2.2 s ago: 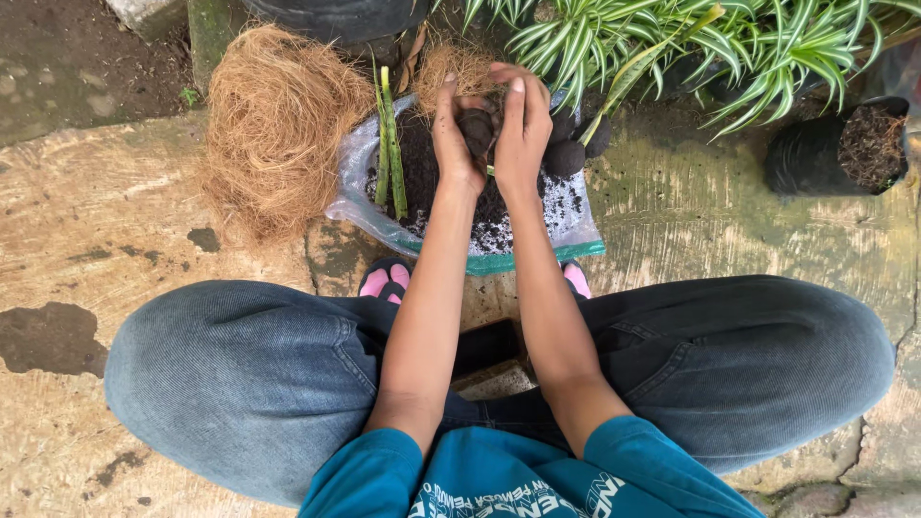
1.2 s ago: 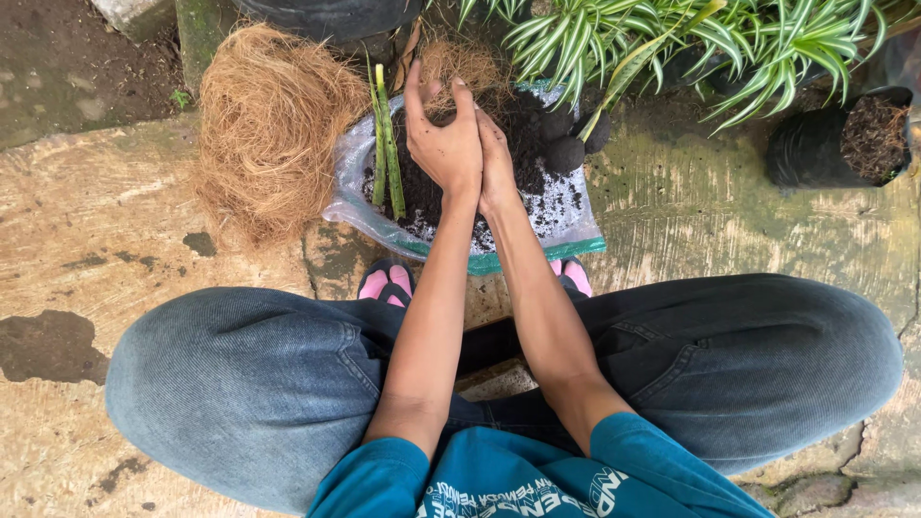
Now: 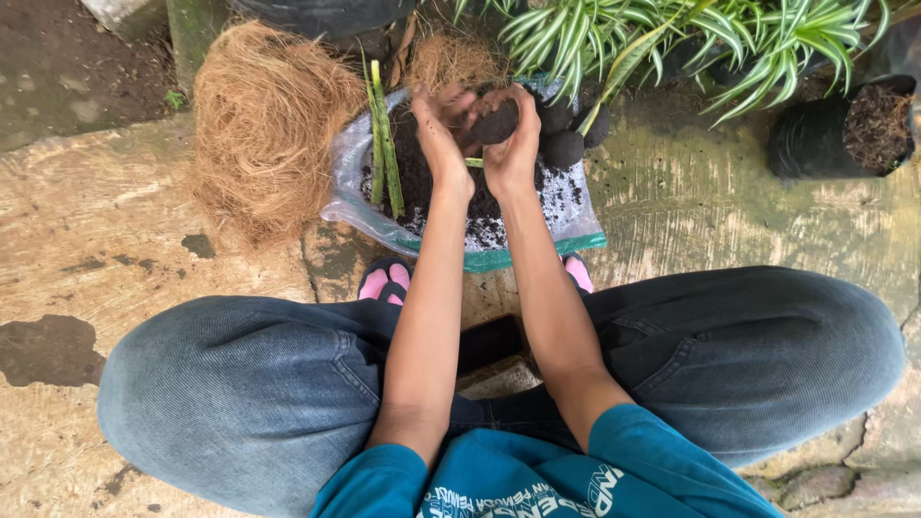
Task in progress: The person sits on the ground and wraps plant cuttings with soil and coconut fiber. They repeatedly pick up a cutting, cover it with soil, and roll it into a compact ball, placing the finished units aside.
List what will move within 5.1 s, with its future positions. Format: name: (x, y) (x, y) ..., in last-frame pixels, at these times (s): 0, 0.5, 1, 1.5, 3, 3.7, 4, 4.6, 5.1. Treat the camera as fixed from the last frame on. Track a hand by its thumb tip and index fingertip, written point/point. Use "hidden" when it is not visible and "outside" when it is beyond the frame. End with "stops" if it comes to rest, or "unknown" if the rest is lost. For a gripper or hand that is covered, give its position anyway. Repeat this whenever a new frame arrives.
dark soil ball with a green cutting: (495, 124) (488, 125) (469, 137) hidden hidden (467, 115) (471, 119) (505, 116) (466, 107)
left hand: (425, 91)/(459, 89) (469, 84)/(485, 97) (439, 104)/(406, 81) (460, 100)/(413, 70) (483, 92)/(440, 61) (472, 93)/(409, 53) (476, 85)/(419, 51) (449, 75)/(466, 65) (451, 70)/(479, 88)
right hand: (512, 97)/(493, 118) (502, 82)/(489, 57) (468, 111)/(454, 116) (481, 116)/(467, 119) (499, 97)/(469, 95) (490, 106)/(472, 106) (496, 99)/(478, 108) (512, 82)/(493, 96) (534, 69)/(500, 70)

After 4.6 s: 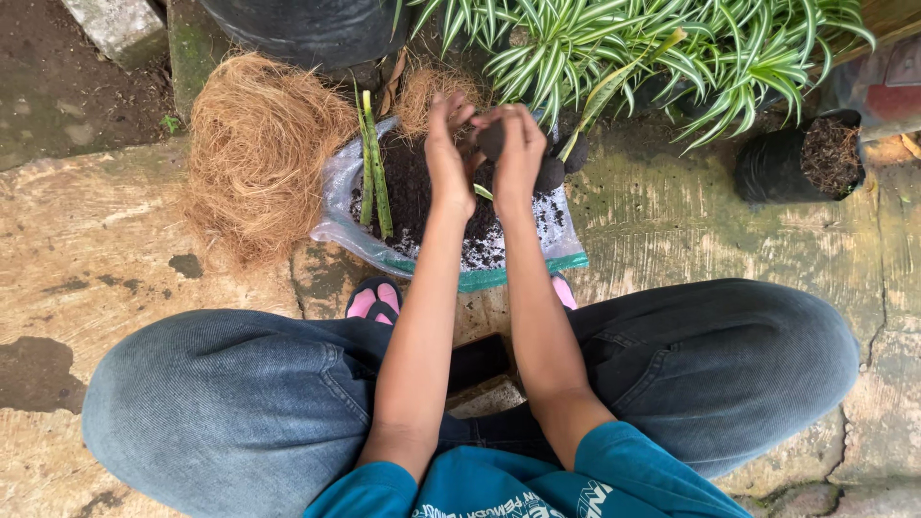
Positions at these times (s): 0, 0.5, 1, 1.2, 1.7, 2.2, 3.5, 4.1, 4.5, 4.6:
dark soil ball with a green cutting: (495, 141) (458, 132) (479, 144) (473, 144) (476, 146) (474, 150) (481, 143) (463, 145) stops
left hand: (441, 103)/(458, 93) (443, 98)/(470, 115) (455, 97)/(452, 83) (444, 96)/(466, 106) (459, 105)/(480, 107) (461, 114)/(479, 134) (489, 123)/(480, 82) (461, 100)/(463, 101) (476, 95)/(466, 110) (474, 90)/(462, 109)
right hand: (501, 110)/(483, 122) (522, 98)/(490, 98) (484, 117)/(466, 118) (478, 115)/(456, 116) (480, 119)/(464, 137) (478, 121)/(471, 147) (503, 113)/(473, 103) (482, 121)/(462, 126) (486, 122)/(459, 124) (484, 123)/(455, 121)

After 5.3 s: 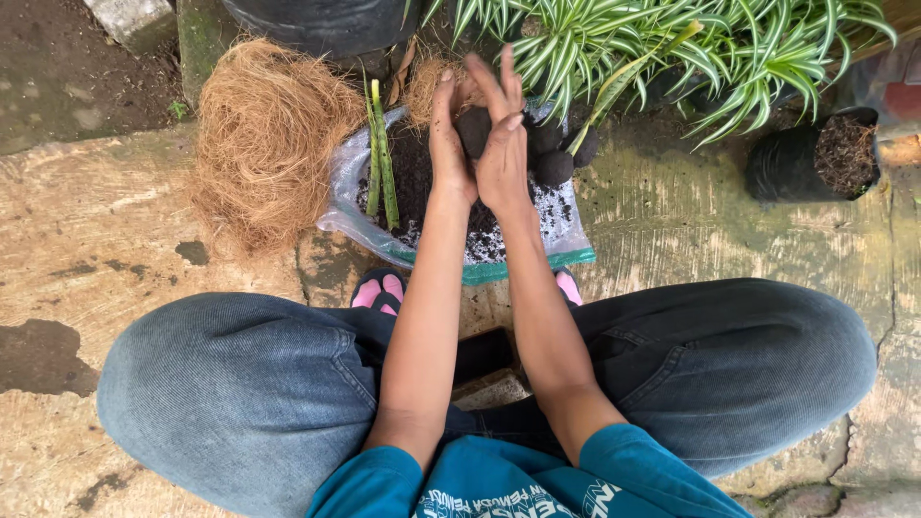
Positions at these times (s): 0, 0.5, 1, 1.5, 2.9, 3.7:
dark soil ball with a green cutting: (475, 132) (474, 139) (495, 139) (482, 138) (488, 118) (496, 104)
left hand: (448, 83)/(484, 79) (459, 93)/(476, 118) (477, 91)/(470, 74) (465, 85)/(485, 108) (477, 70)/(491, 37) (468, 69)/(473, 35)
right hand: (525, 121)/(475, 73) (574, 99)/(522, 77) (507, 100)/(481, 104) (499, 104)/(469, 114) (509, 64)/(517, 30) (497, 81)/(479, 88)

